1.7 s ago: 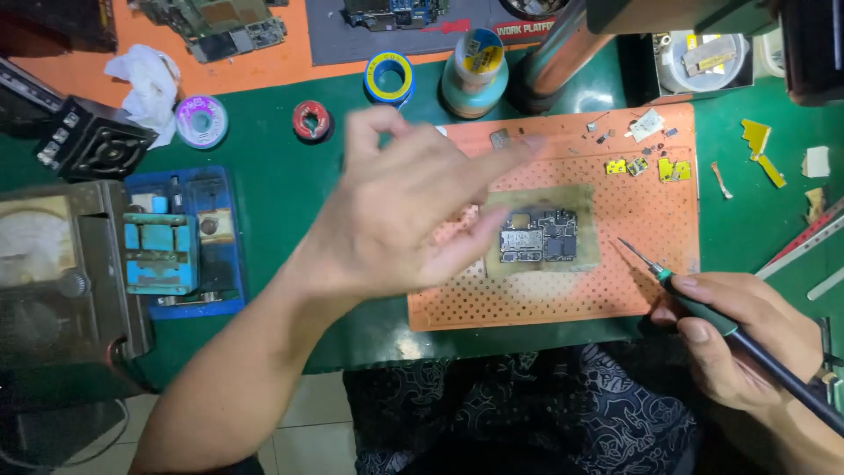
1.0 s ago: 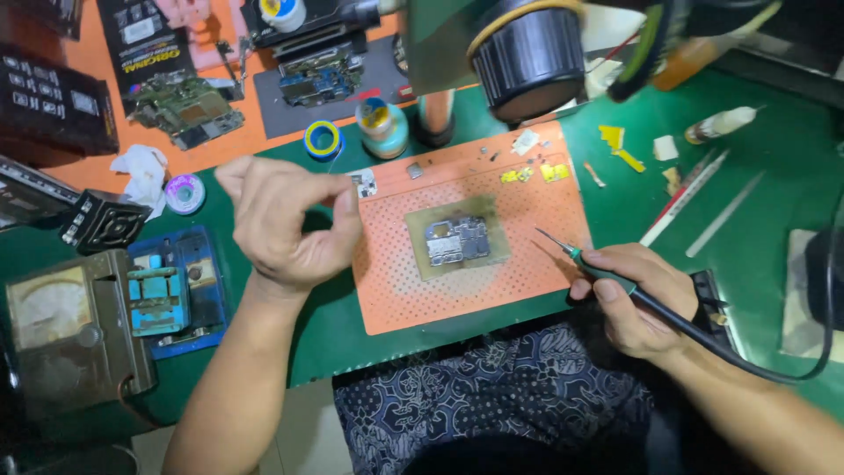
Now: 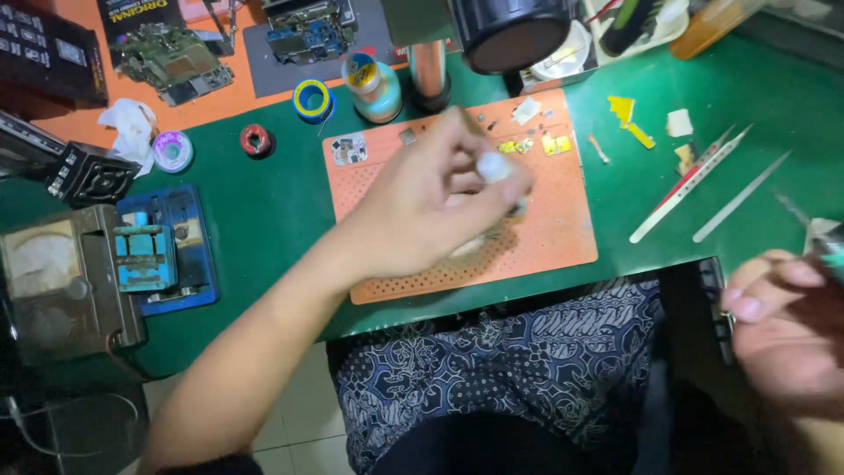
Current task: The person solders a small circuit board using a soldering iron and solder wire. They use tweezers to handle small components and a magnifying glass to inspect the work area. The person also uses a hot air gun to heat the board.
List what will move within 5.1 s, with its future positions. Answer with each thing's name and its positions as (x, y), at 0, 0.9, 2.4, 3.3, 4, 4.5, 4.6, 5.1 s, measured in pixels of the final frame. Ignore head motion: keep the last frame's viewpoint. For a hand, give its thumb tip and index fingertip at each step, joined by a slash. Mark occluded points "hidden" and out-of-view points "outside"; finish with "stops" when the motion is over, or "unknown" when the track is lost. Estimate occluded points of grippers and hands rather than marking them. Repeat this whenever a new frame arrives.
soldering iron with green grip: (831, 253) (547, 263) (548, 246) (539, 256) (515, 273) (508, 279) (508, 281) (495, 294)
small flux dropper bottle: (493, 172) (405, 227) (370, 216) (313, 94) stops
left hand: (523, 187)/(507, 178) (405, 227)/(405, 198) (363, 205)/(340, 171) (310, 109)/(232, 37) (394, 223)/(391, 195) (393, 232)/(386, 200) (390, 232)/(383, 200) (385, 232)/(376, 205)
right hand: (840, 345)/(805, 270) (529, 273)/(520, 242) (527, 252)/(520, 226) (513, 261)/(509, 235) (488, 267)/(490, 258) (486, 274)/(483, 259) (487, 276)/(485, 257) (475, 285)/(463, 259)

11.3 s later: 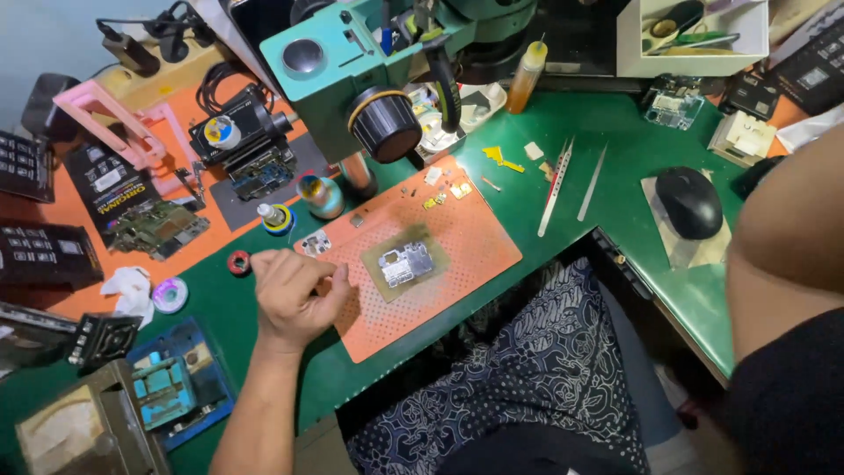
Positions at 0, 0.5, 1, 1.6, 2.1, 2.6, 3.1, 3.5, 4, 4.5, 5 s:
red and silver tweezers: (555, 187) (555, 187) (555, 187) (541, 190) (525, 185) (491, 234) (499, 212) (494, 209) (511, 196) (532, 198) (518, 223)
short piece of copper wire: (492, 183) (492, 183) (477, 218) (460, 259) (468, 267) (476, 255) (479, 258) (478, 254) (471, 250) (463, 247) (456, 244)

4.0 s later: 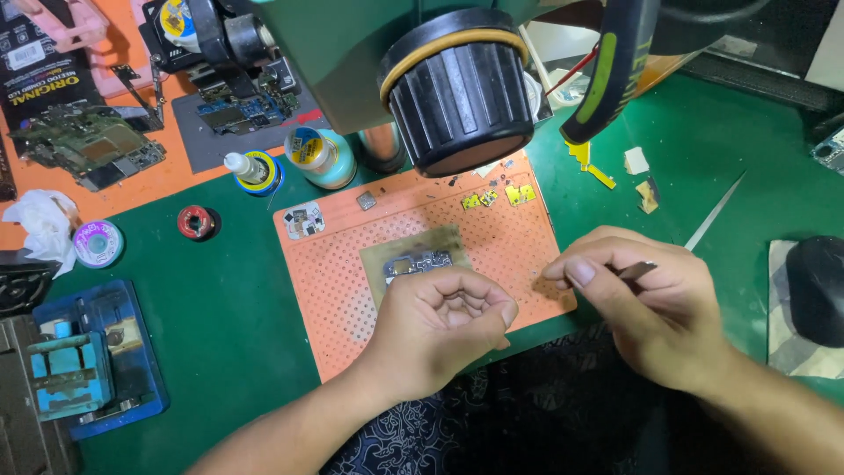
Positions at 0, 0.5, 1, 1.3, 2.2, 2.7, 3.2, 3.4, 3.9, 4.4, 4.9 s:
red and silver tweezers: (633, 272) (680, 298) (648, 344) (649, 345) (651, 342) (679, 335) (588, 352) (649, 242) (669, 158) (636, 169) (666, 185)
small red wire spool: (195, 223) (195, 223) (195, 223) (195, 223) (195, 223) (195, 223) (195, 223) (195, 223) (195, 223) (182, 222) (405, 306)
short piece of copper wire: (512, 291) (503, 284) (495, 277) (496, 278) (497, 278) (500, 279) hidden hidden hidden hidden hidden
left hand: (512, 311)/(507, 314) (488, 293)/(480, 290) (486, 298)/(476, 294) (487, 296)/(478, 295) (487, 298)/(478, 297) (491, 298)/(483, 295) (517, 333)/(528, 315) (510, 335)/(519, 297) (376, 294)/(378, 294) (191, 239)/(156, 230) (405, 332)/(420, 222)
right hand: (576, 269)/(552, 276) (617, 300)/(631, 268) (580, 334)/(575, 305) (580, 337)/(575, 310) (584, 331)/(578, 303) (629, 320)/(610, 304) (551, 337)/(541, 331) (620, 252)/(606, 242) (655, 181)/(657, 167) (650, 187)/(655, 171) (461, 340)/(466, 259)

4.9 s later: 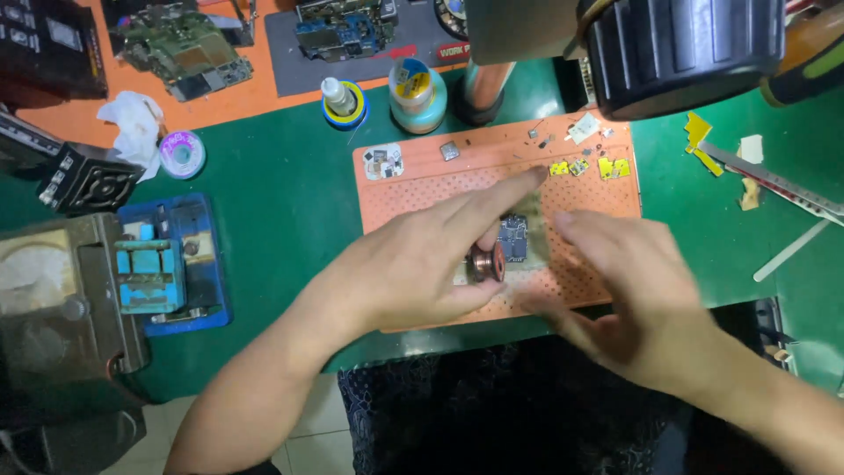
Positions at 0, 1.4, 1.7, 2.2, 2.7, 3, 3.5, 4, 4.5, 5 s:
olive rectangular work pad: (521, 234) (521, 234) (521, 234) (521, 234) (521, 234) (521, 234) (521, 234) (485, 220) (494, 244) (512, 236)
small red wire spool: (487, 263) (489, 284) (482, 284) (470, 283) hidden hidden hidden hidden hidden hidden
left hand: (493, 287)/(536, 177) (478, 291)/(539, 274) (517, 282)/(522, 279) (509, 274)/(509, 277) (527, 296)/(528, 280) (501, 274)/(496, 272) (455, 260)/(449, 272) (444, 210)/(432, 223) (480, 245)/(468, 244) (506, 272)/(502, 262)
right hand: (539, 306)/(570, 225) (543, 295)/(549, 302) (535, 284)/(539, 288) (566, 280)/(567, 272) (547, 291)/(538, 276) (540, 278)/(534, 259) (494, 278)/(531, 219) (506, 290)/(523, 211) (512, 300)/(536, 213) (537, 255)/(521, 250)

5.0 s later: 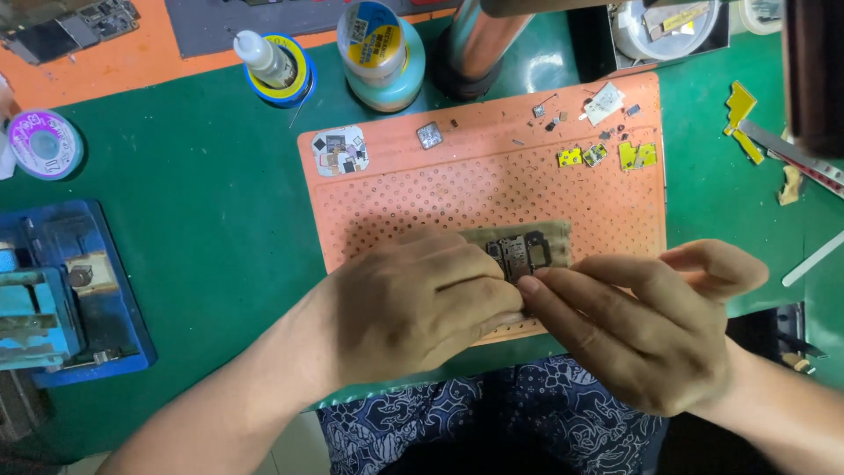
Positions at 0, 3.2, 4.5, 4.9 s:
soldering iron with green grip: hidden hidden (815, 384) (830, 371)
left hand: (516, 317)/(510, 303) (662, 400)/(637, 399) (716, 282)/(692, 300) (719, 285)/(693, 296)
right hand: (555, 289)/(533, 282) outside (744, 361)/(754, 334) (764, 362)/(772, 333)

